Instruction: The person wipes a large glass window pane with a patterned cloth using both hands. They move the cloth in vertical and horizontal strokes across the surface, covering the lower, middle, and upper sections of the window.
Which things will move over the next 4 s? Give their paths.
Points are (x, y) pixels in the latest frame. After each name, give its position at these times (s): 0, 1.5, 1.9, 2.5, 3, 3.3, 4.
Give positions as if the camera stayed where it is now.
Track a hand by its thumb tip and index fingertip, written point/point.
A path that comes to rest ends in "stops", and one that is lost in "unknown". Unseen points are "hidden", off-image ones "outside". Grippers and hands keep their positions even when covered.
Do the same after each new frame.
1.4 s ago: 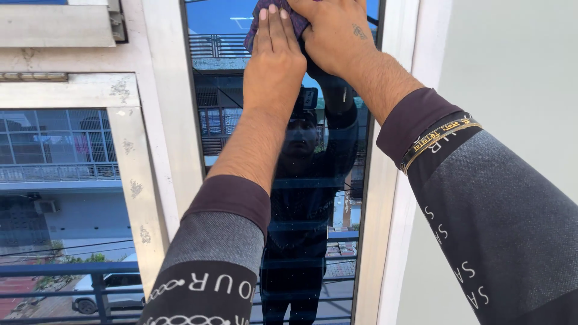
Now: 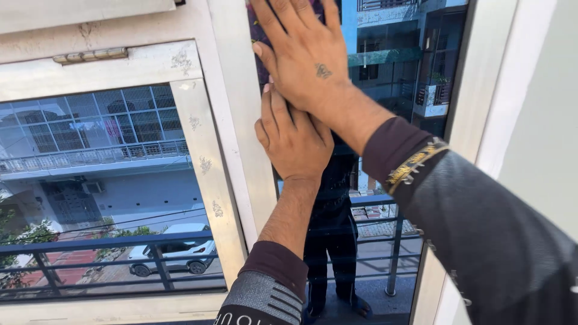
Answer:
purple floral cloth: (280, 27) hidden hidden (274, 24) (276, 37) (285, 69) hidden
left hand: (312, 107)/(288, 84) (362, 67)/(306, 21) (344, 101)/(285, 63) (341, 122)/(289, 88) (337, 148)/(292, 121) (341, 179)/(299, 154) (437, 134)/(405, 94)
right hand: (259, 45)/outside outside unknown

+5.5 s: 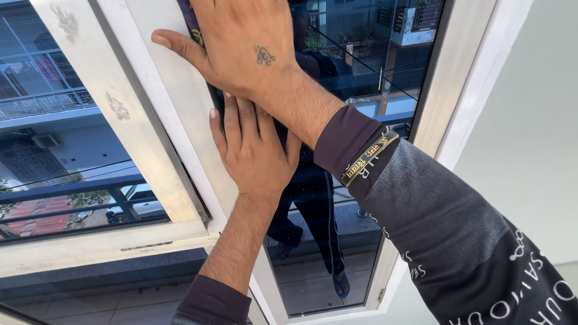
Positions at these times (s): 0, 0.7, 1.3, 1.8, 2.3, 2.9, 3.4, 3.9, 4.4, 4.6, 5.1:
purple floral cloth: (226, 14) (246, 74) (260, 114) (274, 130) (411, 125) (312, 140) (326, 192) (273, 173) (269, 218) (296, 175) (370, 216)
left hand: (297, 120)/(257, 95) (440, 144)/(409, 109) (306, 204)/(279, 180) (330, 204)/(301, 186) (408, 208)/(384, 183) (343, 219)/(319, 199) (345, 252)/(327, 233) (316, 240)/(294, 223) (323, 265)/(300, 250) (349, 247)/(327, 229) (357, 270)/(351, 252)

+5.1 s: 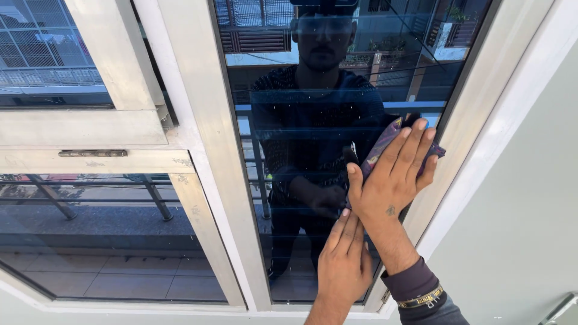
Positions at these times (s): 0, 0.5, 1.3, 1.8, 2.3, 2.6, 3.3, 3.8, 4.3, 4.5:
purple floral cloth: (399, 152) (268, 154) (371, 217) (358, 207) (368, 238) (359, 227) (272, 230) (272, 231) (303, 205) (270, 225)
left hand: (364, 242)/(359, 216) (302, 234)/(278, 215) (336, 230)/(340, 212) (343, 217)/(329, 201) (347, 239)/(348, 226) (336, 228)/(336, 216) (266, 245)/(256, 242) (278, 257)/(267, 252) (303, 240)/(295, 237) (298, 253)/(286, 248)
right hand: (351, 154)/(407, 118) (227, 179)/(252, 134) (381, 225)/(387, 224) (371, 199)/(369, 204) (379, 228)/(370, 234) (372, 216)/(361, 221) (262, 221)/(274, 223) (261, 230)/(271, 227) (302, 217)/(305, 199) (273, 236)/(270, 219)

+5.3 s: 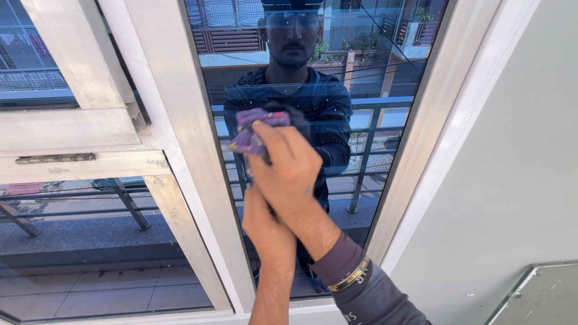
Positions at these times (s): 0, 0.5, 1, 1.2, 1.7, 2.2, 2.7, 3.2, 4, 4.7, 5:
purple floral cloth: (257, 134) (379, 151) (368, 173) (315, 133) (243, 189) (273, 199) (282, 217) (281, 242) (318, 279) (313, 238) (282, 188)
left hand: (289, 191)/(273, 178) (363, 207)/(363, 192) (345, 222)/(348, 210) (308, 194)/(308, 181) (269, 233)/(270, 228) (255, 238)/(246, 210) (251, 225)/(246, 219) (246, 233)/(255, 231) (324, 286)/(318, 247) (307, 252)/(284, 227) (286, 218)/(278, 202)
right hand: (256, 149)/(261, 126) (377, 151)/(385, 136) (366, 174)/(371, 161) (311, 135)/(314, 118) (245, 196)/(231, 184) (278, 194)/(281, 172) (306, 195)/(322, 192) (313, 247)/(316, 213) (321, 261)/(328, 236) (318, 198)/(331, 181) (272, 142)/(277, 136)

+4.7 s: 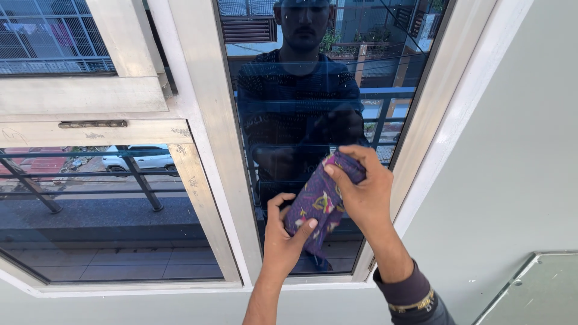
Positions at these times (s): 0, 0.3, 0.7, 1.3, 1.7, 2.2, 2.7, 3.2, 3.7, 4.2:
purple floral cloth: (321, 203) (294, 155) (263, 148) (250, 141) (251, 158) (252, 134) (293, 119) (337, 159) (357, 157) (351, 143)
left hand: (315, 217)/(294, 195) (296, 187)/(290, 171) (272, 175)/(268, 156) (254, 165)/(252, 144) (255, 172)/(256, 156) (251, 152)/(256, 138) (286, 143)/(293, 133) (328, 174)/(334, 166) (351, 176)/(358, 169) (346, 168)/(354, 161)
right hand: (327, 166)/(339, 151) (288, 110)/(293, 104) (241, 96)/(246, 94) (231, 76)/(228, 75) (230, 94)/(229, 98) (227, 70)/(228, 73) (280, 55)/(286, 63) (335, 102)/(338, 109) (364, 103)/(369, 111) (366, 88)/(374, 94)

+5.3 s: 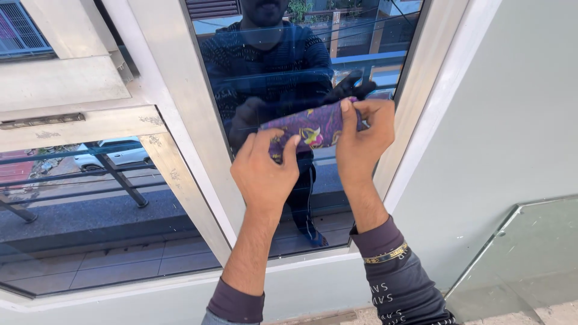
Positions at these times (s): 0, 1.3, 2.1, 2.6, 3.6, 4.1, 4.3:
purple floral cloth: (309, 128) (290, 164) (344, 143) (349, 167) (265, 108) (223, 169) (214, 138)
left hand: (288, 134)/(278, 131) (273, 165)/(268, 163) (325, 149)/(322, 149) (325, 171)/(332, 154) (230, 133)/(230, 106) (219, 191)/(210, 171) (215, 171)/(202, 149)
right hand: (346, 100)/(358, 106) (320, 156)/(317, 139) (375, 139)/(374, 120) (375, 163)/(375, 146) (297, 99)/(297, 77) (238, 156)/(221, 134) (227, 121)/(218, 103)

